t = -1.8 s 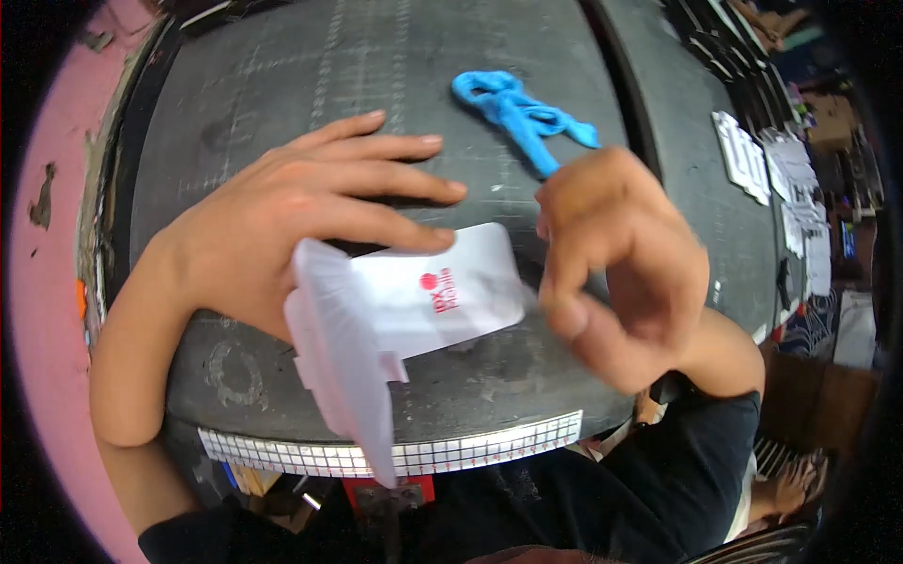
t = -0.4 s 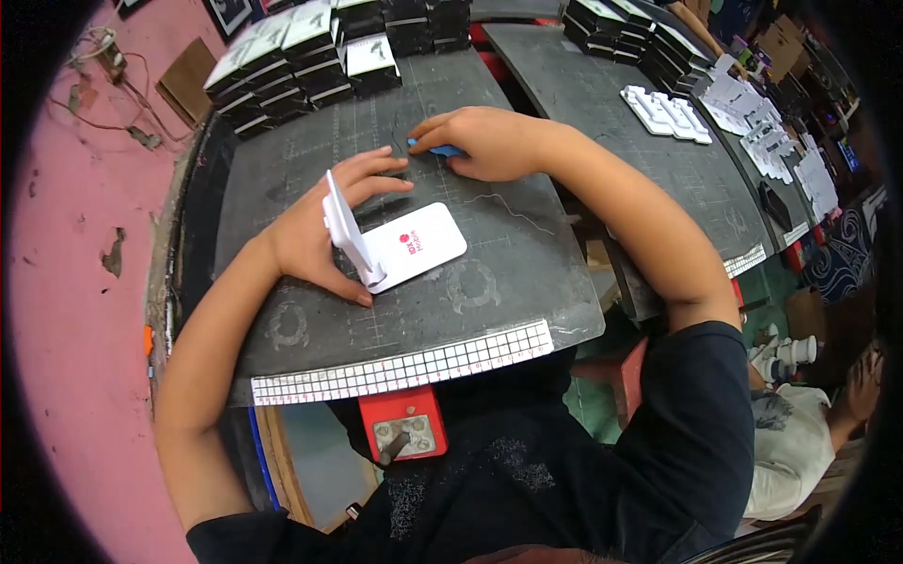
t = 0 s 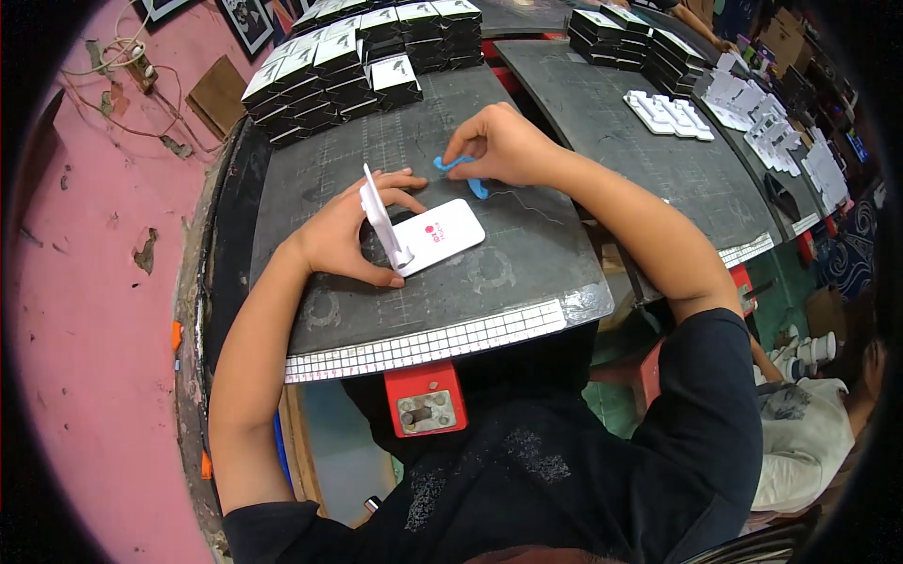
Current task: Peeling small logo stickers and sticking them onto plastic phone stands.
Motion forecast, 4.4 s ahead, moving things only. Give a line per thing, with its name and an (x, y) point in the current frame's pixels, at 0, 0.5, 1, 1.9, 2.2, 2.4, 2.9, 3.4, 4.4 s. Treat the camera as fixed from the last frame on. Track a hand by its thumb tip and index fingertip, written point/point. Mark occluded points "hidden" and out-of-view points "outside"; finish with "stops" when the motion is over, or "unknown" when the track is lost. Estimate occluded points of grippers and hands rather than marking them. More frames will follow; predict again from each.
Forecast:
blue cloth: (464, 173) (458, 225) (454, 241) (457, 252) (459, 245) (462, 229) (471, 123) (518, 146) (518, 146)
left hand: (391, 287)/(420, 210) (398, 281)/(406, 222) (400, 282)/(403, 222) (401, 282)/(410, 220) (400, 280)/(406, 220) (395, 281)/(408, 217) (215, 192)/(277, 144) (240, 529)/(480, 517) (293, 135)/(344, 139)
right hand: (457, 176)/(447, 164) (441, 218)/(426, 201) (437, 225)/(426, 205) (439, 233)/(438, 219) (443, 231)/(444, 216) (438, 208)/(444, 188) (463, 103)/(464, 93) (585, 47)/(589, 21) (602, 39)/(598, 28)

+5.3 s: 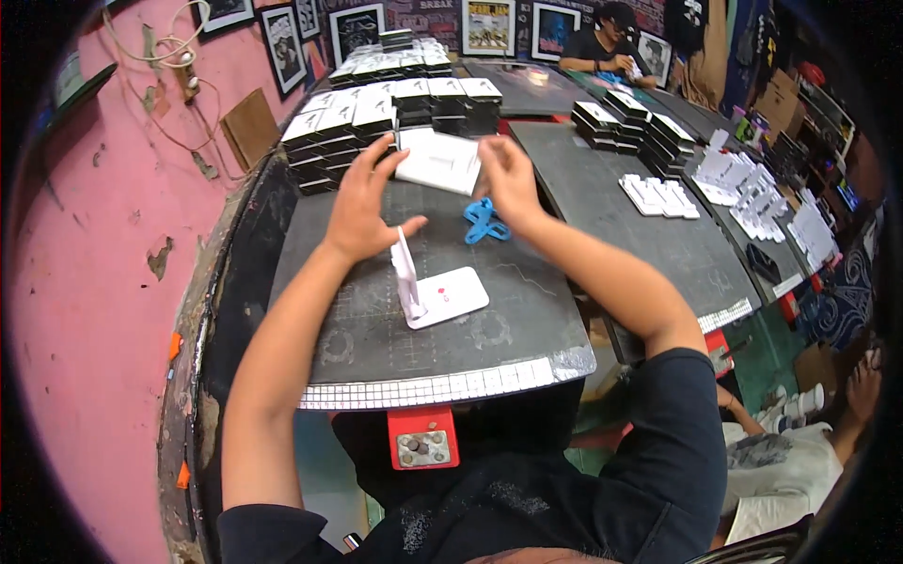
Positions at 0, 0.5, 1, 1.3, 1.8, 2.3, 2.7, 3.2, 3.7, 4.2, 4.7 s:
small white and black product box: (439, 161) (428, 202) (424, 206) (422, 210) (427, 208) (423, 211) (417, 207) (422, 211) (421, 209) (409, 200) (407, 199)
left hand: (417, 217)/(403, 152) (409, 227)/(412, 174) (418, 239)/(416, 179) (421, 239)/(413, 180) (421, 235)/(416, 178) (418, 241)/(414, 181) (413, 230)/(403, 175) (412, 233)/(412, 178) (403, 231)/(422, 169) (394, 219)/(402, 159) (404, 214)/(408, 164)
right hand: (481, 145)/(476, 148) (436, 208)/(436, 174) (450, 220)/(432, 207) (446, 212)/(433, 178) (448, 214)/(438, 178) (445, 205)/(456, 185) (448, 214)/(439, 208) (448, 227)/(435, 184) (445, 222)/(428, 205) (439, 225)/(427, 201) (424, 281)/(406, 263)

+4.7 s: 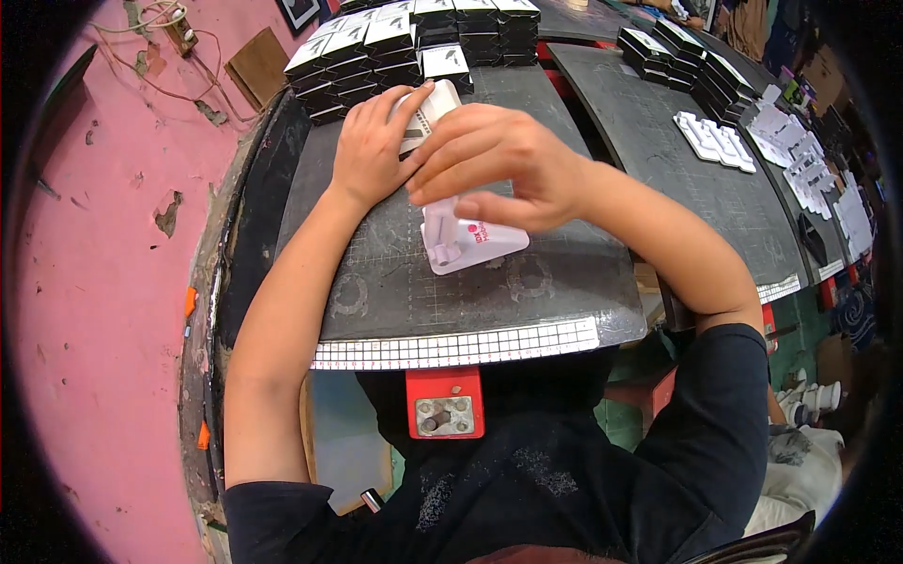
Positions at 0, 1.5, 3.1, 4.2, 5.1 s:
white folding phone stand with red logo: (466, 237) (491, 93) hidden hidden hidden
small white and black product box: (423, 118) (429, 136) (440, 128) (433, 136) (459, 105)
left hand: (426, 141)/(429, 84) (430, 154)/(446, 88) (441, 153)/(439, 81) (447, 155)/(443, 81) (416, 88)/(391, 75)
right hand: (448, 221)/(425, 199) (490, 93)/(500, 76) (460, 153)/(456, 117) (456, 145)/(447, 107) (467, 137)/(495, 91)

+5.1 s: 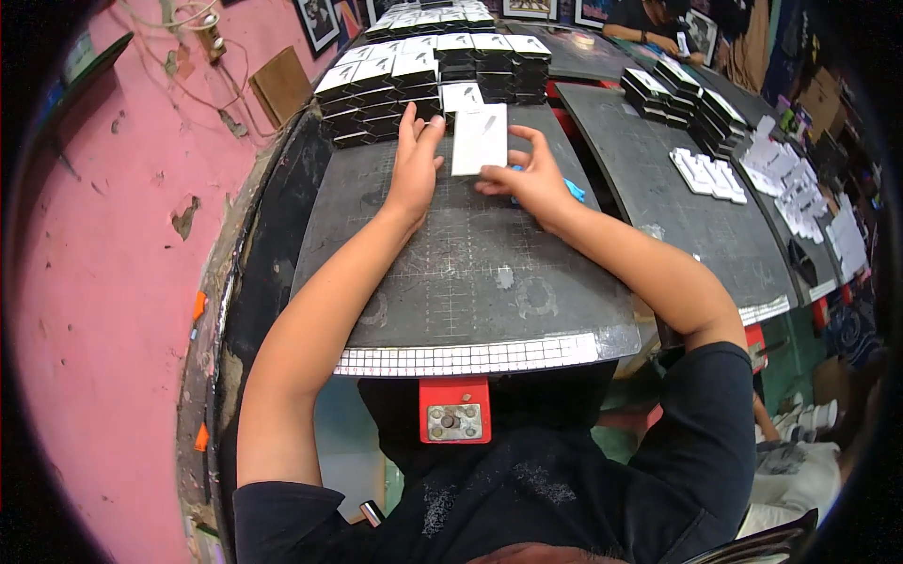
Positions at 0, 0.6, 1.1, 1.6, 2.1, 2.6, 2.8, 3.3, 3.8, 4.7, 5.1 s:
small white and black product box: (480, 140) (473, 91) (460, 89) stops
white folding phone stand with red logo: hidden hidden hidden hidden hidden hidden hidden (762, 151) (758, 139) (456, 145) (446, 186)
left hand: (442, 121)/(417, 106) (450, 145)/(436, 130) (445, 146)/(436, 133) (446, 145)/(439, 133) (443, 150)/(441, 138) (444, 156)/(442, 145) (431, 156)/(433, 148) (417, 164)/(425, 167) (417, 162)/(428, 167) (469, 214)/(418, 122) (452, 220)/(441, 173)
right hand: (484, 170)/(510, 128) (477, 113)/(488, 92) (466, 109)/(479, 85) (463, 121)/(477, 94) (574, 85)/(580, 83) (724, 159)/(727, 155) (735, 170)/(739, 161) (733, 164)/(740, 144) (736, 153)/(757, 149) (461, 180)/(439, 141) (481, 168)/(470, 166)

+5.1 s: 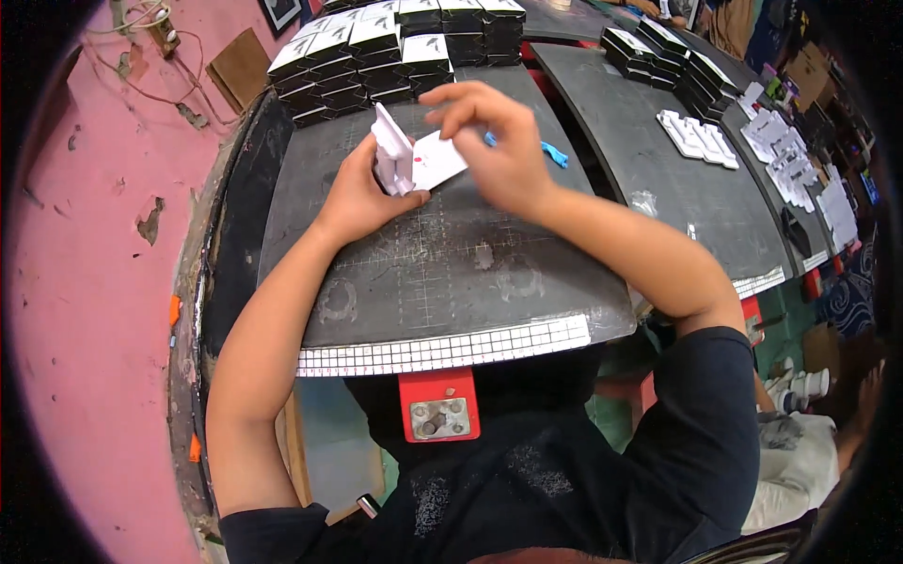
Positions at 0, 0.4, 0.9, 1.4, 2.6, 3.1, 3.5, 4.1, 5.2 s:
blue cloth: (550, 152) (550, 152) (550, 152) (550, 152) (469, 225) (481, 210) stops
white folding phone stand with red logo: (415, 159) (457, 213) (456, 214) (449, 218) (438, 220) (451, 221) stops
left hand: (424, 195)/(409, 145) (456, 254)/(452, 194) (438, 260)/(446, 184) (433, 273)/(434, 207) (433, 274)/(434, 205) (439, 262)/(449, 189) stops
right hand: (452, 137)/(439, 136) (481, 245)/(461, 184) (488, 242)/(476, 206) (490, 208)/(486, 179) (482, 231)/(466, 217) (485, 213)/(480, 204) (474, 210)/(476, 206) (480, 208)/(481, 205) (484, 212)/(468, 211)

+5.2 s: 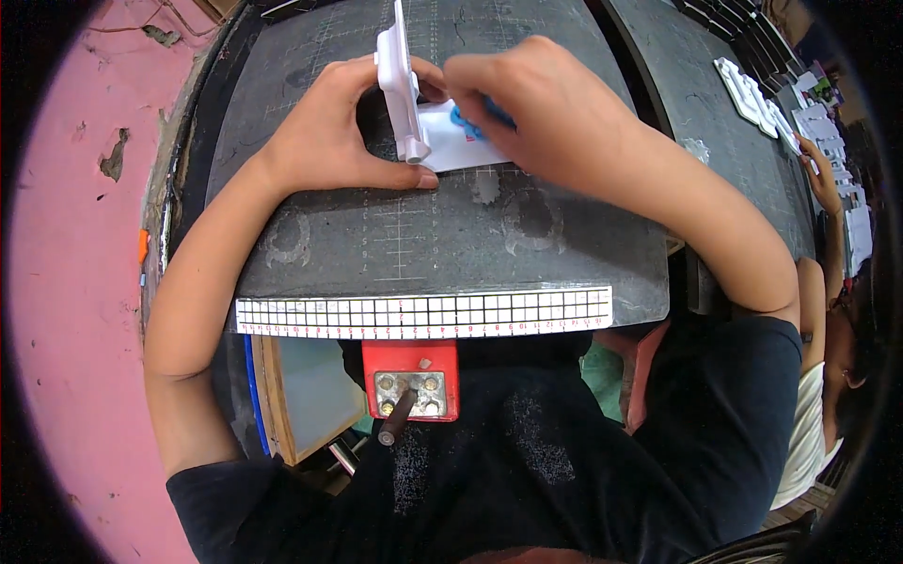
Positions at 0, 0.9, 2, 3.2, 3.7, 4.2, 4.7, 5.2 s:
blue cloth: (477, 117) (486, 117) (494, 85) (515, 42) stops
white folding phone stand with red logo: (436, 133) (439, 132) (446, 128) (432, 156) (436, 162) (427, 161) (428, 167) (428, 159)
left hand: (423, 181)/(438, 92) (424, 181)/(441, 94) (425, 178)/(431, 104) (416, 224)/(414, 119) (413, 233)/(406, 117) (418, 201)/(415, 124) (413, 235)/(411, 120) (413, 204)/(417, 120)
right hand: (486, 122)/(464, 118) (488, 113)/(486, 111) (481, 73)/(485, 57) (492, 188)/(431, 97) (489, 189)/(442, 92) (487, 191)/(442, 106) (495, 196)/(446, 109) (492, 190)/(445, 102)

